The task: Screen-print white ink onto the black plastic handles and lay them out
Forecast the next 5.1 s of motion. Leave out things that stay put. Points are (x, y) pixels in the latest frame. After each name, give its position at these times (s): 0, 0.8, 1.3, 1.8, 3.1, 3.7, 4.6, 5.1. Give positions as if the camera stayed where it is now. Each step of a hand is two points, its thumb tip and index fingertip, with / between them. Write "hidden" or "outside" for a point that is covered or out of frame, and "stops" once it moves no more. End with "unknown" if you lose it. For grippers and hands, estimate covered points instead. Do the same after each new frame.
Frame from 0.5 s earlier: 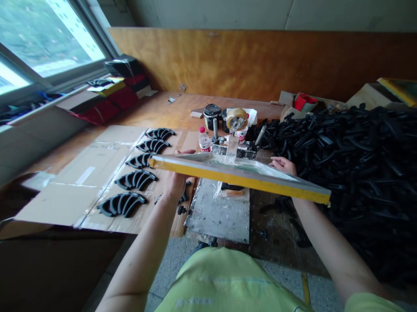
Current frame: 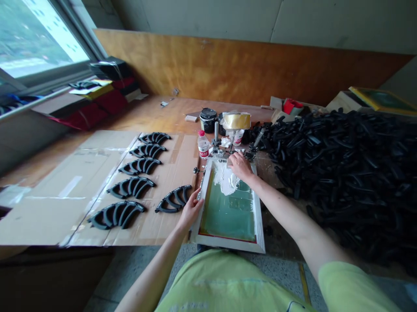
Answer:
aluminium printing screen with yellow edge: (229, 205) (229, 205) (230, 207) (245, 157) (233, 155) stops
small wooden squeegee: (232, 162) (235, 190) (230, 176) (233, 148) stops
fan-shaped bunch of black handles: (175, 199) (175, 199) (175, 199) (175, 199) (167, 201) (166, 184) (178, 137) (181, 139)
black plastic handle: (235, 186) (235, 186) (235, 186) (235, 186) (156, 213) (157, 196) (171, 141) hidden
left hand: (205, 199)/(200, 189) (204, 198)/(202, 191) (204, 197)/(202, 190) (197, 157)/(201, 154) (161, 213)/(170, 223) (163, 197)/(168, 202) (176, 170)/(180, 168) (178, 172)/(178, 170)
right hand: (229, 166)/(230, 162) (238, 191)/(234, 194) (232, 180)/(228, 175) unknown

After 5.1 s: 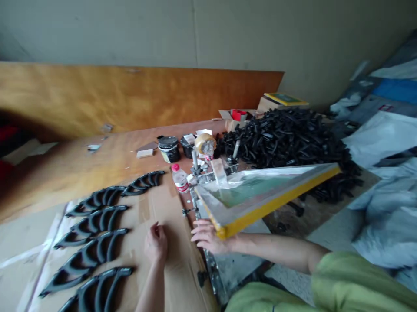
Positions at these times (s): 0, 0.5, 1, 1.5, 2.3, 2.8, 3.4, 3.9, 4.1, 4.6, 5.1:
aluminium printing screen with yellow edge: (254, 191) (254, 191) (254, 191) (231, 202) (236, 227) (239, 228) (255, 219) (249, 187) (249, 187) (249, 187) (255, 224)
small wooden squeegee: (219, 171) (219, 171) (219, 171) (219, 171) (235, 200) (241, 206) (244, 176) stops
black plastic handle: hidden (269, 206) (238, 208) hidden hidden hidden hidden (230, 225) (223, 231) (205, 248) (205, 248)
black plastic handle: hidden hidden hidden hidden hidden hidden hidden hidden (275, 187) (241, 206) hidden
left hand: (162, 228)/(161, 225) (181, 247)/(175, 247) (192, 236)/(186, 234) (202, 222)/(209, 214) (215, 241)/(206, 232) (217, 240)/(206, 232) (208, 226)/(210, 221) (235, 224)/(237, 225) unknown
right hand: (198, 240)/(193, 238) (268, 205)/(268, 203) (241, 209)/(234, 208) (260, 178)/(254, 174) (235, 195)/(231, 195) (240, 205)/(237, 209) (242, 166)/(238, 162) (242, 224)/(239, 223) (271, 196)/(267, 194) (246, 206)/(239, 206) (258, 187)/(251, 191)

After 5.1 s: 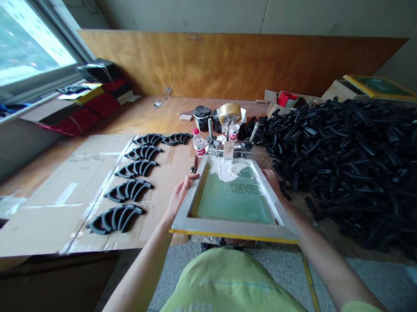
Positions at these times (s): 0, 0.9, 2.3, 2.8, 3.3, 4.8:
aluminium printing screen with yellow edge: (231, 197) (228, 202) (237, 161) (237, 161) (230, 202) (230, 197)
small wooden squeegee: (229, 152) (223, 178) (225, 152) stops
black plastic handle: hidden hidden (172, 189) (179, 194) (176, 193) (176, 193)
black plastic handle: hidden hidden (279, 182) (236, 182) hidden hidden
left hand: (190, 178)/(198, 178) (201, 194)/(198, 187) (181, 189)/(186, 202) (180, 172)/(187, 178) (193, 186)/(198, 184) (192, 181)/(197, 180)
right hand: (259, 175)/(252, 176) (233, 181)/(228, 183) (270, 187)/(267, 182) (243, 185)/(237, 182) (256, 168)/(251, 164) (244, 151)/(242, 144)

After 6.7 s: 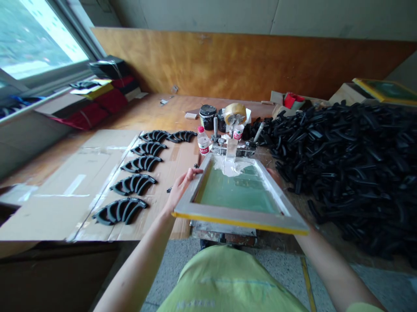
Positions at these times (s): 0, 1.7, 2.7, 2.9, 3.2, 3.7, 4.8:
aluminium printing screen with yellow edge: (236, 191) (245, 153) (243, 159) (243, 159) (243, 159) (234, 191) (229, 201)
small wooden squeegee: (231, 149) (231, 149) (231, 149) (231, 149) (231, 149) (231, 149) (232, 187)
black plastic handle: hidden (233, 182) (168, 194) (167, 196) (171, 195) (167, 196) (167, 196)
black plastic handle: hidden hidden (297, 186) (260, 176) (230, 182) hidden hidden
left hand: (194, 171)/(202, 174) (189, 150)/(200, 150) (173, 194)/(176, 203) (173, 196)/(174, 205) (177, 185)/(176, 196) (193, 171)/(202, 172) (203, 194)/(201, 187)

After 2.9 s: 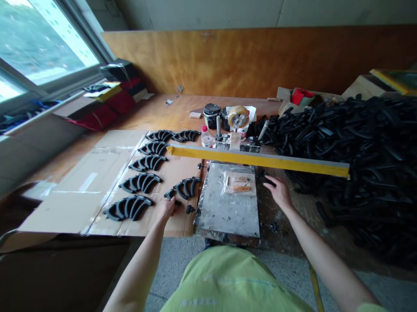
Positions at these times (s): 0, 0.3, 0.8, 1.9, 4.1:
aluminium printing screen with yellow edge: (248, 159) (248, 159) (237, 191) (233, 201) (258, 160)
small wooden squeegee: (235, 141) (235, 141) (235, 141) (233, 189) hidden
black plastic handle: (265, 176) (233, 182) hidden hidden (164, 199)
left hand: (177, 195)/(179, 203) (181, 184)/(180, 194) (195, 171)/(204, 172) (206, 194)/(205, 187) (169, 199)/(172, 205)
right hand: (266, 182)/(265, 176) (240, 186)/(234, 182) (270, 170)/(267, 162) (239, 188)/(232, 188) (234, 185)/(229, 183)

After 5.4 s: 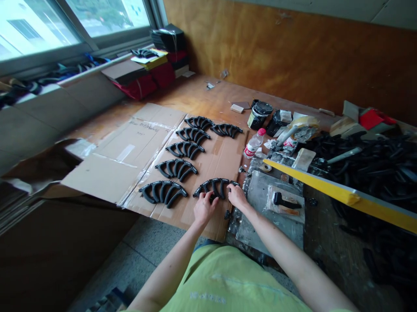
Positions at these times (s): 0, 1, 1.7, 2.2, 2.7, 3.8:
aluminium printing screen with yellow edge: (339, 189) (339, 189) (339, 189) (339, 189) (293, 223) (271, 219)
small wooden squeegee: (304, 159) (304, 159) (304, 159) (304, 159) (304, 159) (288, 200)
fan-shaped bunch of black handles: (216, 187) (220, 160) (221, 141) stops
left hand: (217, 198)/(213, 193) (216, 167)/(218, 165) (216, 152)/(217, 150) (244, 172)/(246, 170) (281, 200)/(274, 197) (258, 208)/(251, 198)
right hand: (230, 192)/(227, 188) (219, 166)/(216, 165) (219, 156)/(218, 147) (283, 211)/(284, 200) (334, 208)/(328, 199) (299, 208)/(296, 210)

